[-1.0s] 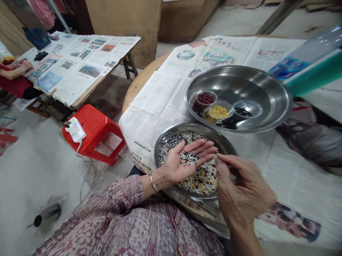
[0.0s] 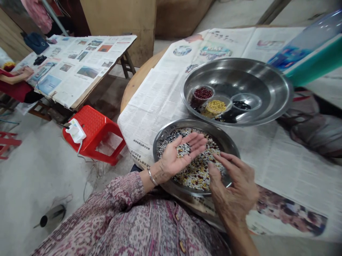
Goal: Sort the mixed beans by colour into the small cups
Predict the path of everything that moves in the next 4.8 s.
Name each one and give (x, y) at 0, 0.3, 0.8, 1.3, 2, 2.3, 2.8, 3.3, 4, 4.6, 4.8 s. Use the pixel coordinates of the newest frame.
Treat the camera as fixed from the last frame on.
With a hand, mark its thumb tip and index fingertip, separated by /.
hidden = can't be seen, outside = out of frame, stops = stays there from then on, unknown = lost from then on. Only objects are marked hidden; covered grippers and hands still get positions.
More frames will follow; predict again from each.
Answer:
handful of black and white beans: (183, 150) (186, 151) (188, 152) (187, 157) (187, 154) (186, 157) (189, 156) (186, 156) (185, 156) (188, 158) (189, 155)
left hand: (183, 136)/(200, 132) (184, 136)/(201, 132) (183, 133)/(204, 131) (184, 137)/(210, 138) (177, 135)/(206, 137) (180, 135)/(209, 137) (180, 136)/(208, 138) (178, 135)/(207, 136) (179, 134)/(206, 134) (181, 136)/(210, 137) (181, 136)/(209, 137)
right hand: (208, 165)/(213, 154) (199, 164)/(206, 151) (186, 162)/(198, 143) (181, 163)/(185, 146) (182, 177)/(179, 163) (184, 169)/(189, 151) (183, 183)/(184, 165) (185, 182)/(189, 165) (190, 179)/(192, 166) (180, 173)/(184, 155) (179, 175)/(178, 156)

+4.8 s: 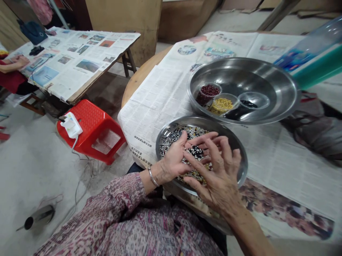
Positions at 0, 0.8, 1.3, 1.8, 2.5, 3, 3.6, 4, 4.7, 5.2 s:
handful of black and white beans: (194, 153) (192, 153) (190, 154) (189, 153) (189, 155) (190, 155) (192, 163) (190, 166) stops
left hand: (186, 132)/(216, 134) (183, 131)/(218, 134) (181, 130)/(214, 130) (180, 132)/(206, 130) (186, 142)/(199, 139) (183, 139)/(205, 139) (184, 144)/(210, 146) (184, 145)/(210, 148) (183, 146)/(207, 148) (181, 148)/(206, 152)
right hand: (183, 173)/(185, 152) (179, 167)/(186, 145) (187, 177)/(189, 164) (182, 180)/(191, 163) (195, 179)/(205, 164) (183, 182)/(185, 166) (198, 178)/(207, 160) (192, 176)/(198, 158) (194, 181)/(202, 164) (203, 175)/(211, 156)

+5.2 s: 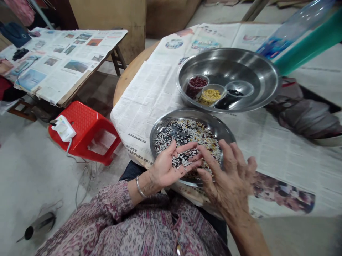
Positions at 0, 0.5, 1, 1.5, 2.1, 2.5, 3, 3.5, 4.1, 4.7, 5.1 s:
handful of black and white beans: (182, 159) (179, 159) (184, 147) (187, 146) stops
left hand: (174, 141)/(198, 143) (172, 141)/(196, 144) (182, 128)/(200, 127) (182, 122)/(213, 119) (183, 122)/(219, 125) (178, 122)/(216, 124) (176, 121)/(213, 122) (178, 122)/(216, 124) (177, 122)/(213, 124) (176, 119)/(211, 119) (176, 119)/(216, 121)
right hand: (196, 166)/(202, 147) (205, 163)/(210, 145) (216, 163)/(219, 145) (193, 160)/(206, 139) (180, 160)/(182, 138) (185, 161)/(190, 140) (180, 163)/(181, 144) (176, 159)/(182, 137) (178, 163)/(181, 146) (186, 166)/(187, 155) (176, 162)/(178, 148)

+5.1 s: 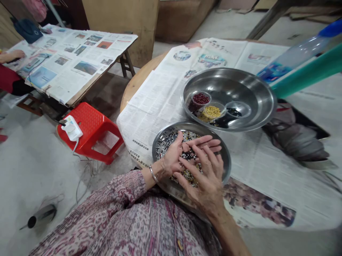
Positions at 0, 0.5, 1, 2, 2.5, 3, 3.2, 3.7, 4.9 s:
handful of black and white beans: (186, 156) (186, 156) (187, 155) (183, 155) (186, 159) (186, 165) (187, 163) (184, 166) (182, 163)
left hand: (179, 131)/(215, 138) (179, 131)/(211, 136) (181, 130)/(213, 134) (181, 136)/(198, 132) (184, 139)/(205, 139) (188, 142)/(213, 144) (183, 140)/(214, 145) (185, 141)/(215, 148) (179, 139)/(209, 142)
right hand: (176, 171)/(179, 159) (185, 174)/(187, 166) (187, 173)/(188, 165) (194, 171)/(196, 161) (187, 168)/(191, 162) (193, 162)/(194, 158) (194, 166)/(194, 160) (187, 166)/(185, 161) (185, 165)/(181, 161)

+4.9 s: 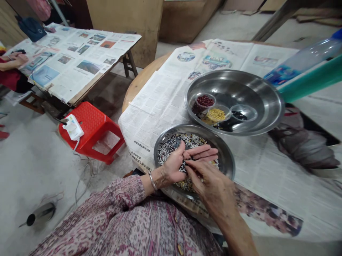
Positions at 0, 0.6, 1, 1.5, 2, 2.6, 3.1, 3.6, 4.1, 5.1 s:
handful of black and white beans: (184, 166) (184, 169) (184, 163) (183, 160) (181, 159) (188, 165) (189, 168) (190, 167) (192, 170) (191, 172)
left hand: (182, 141)/(212, 146) (185, 143)/(216, 149) (179, 142)/(204, 142) (182, 141)/(197, 139) (181, 146)/(196, 145) (184, 147)/(205, 151) (184, 149)/(209, 154) (184, 149)/(212, 153) (186, 150)/(214, 155) (184, 152)/(213, 159)
right hand: (188, 169)/(183, 164) (188, 167)/(184, 165) (201, 173)/(198, 171) (203, 177)/(202, 171) (192, 176)/(191, 170) (187, 173)/(196, 165) (193, 171)/(206, 160) (188, 170)/(202, 159) (190, 173)/(204, 161) (190, 175)/(201, 164)

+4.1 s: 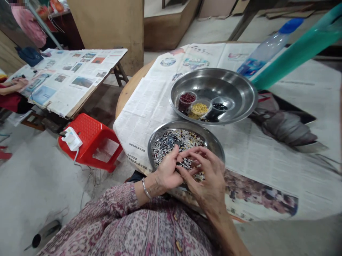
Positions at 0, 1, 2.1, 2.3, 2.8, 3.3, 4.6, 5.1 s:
handful of black and white beans: (185, 164) (185, 166) (181, 167) (182, 167) (181, 167) (181, 167) (178, 168) (177, 164)
left hand: (177, 145)/(202, 147) (176, 147)/(202, 150) (173, 148)/(198, 149) (173, 147)/(198, 150) (174, 147)/(198, 149) (174, 147)/(197, 147) (171, 149)/(194, 152) (172, 147)/(191, 147)
right hand: (182, 167)/(191, 153) (182, 168)/(188, 156) (189, 165)/(197, 155) (192, 165)/(200, 155) (194, 166)/(201, 156) (194, 164)/(201, 155) (195, 162)/(198, 153) (204, 168)/(208, 160)

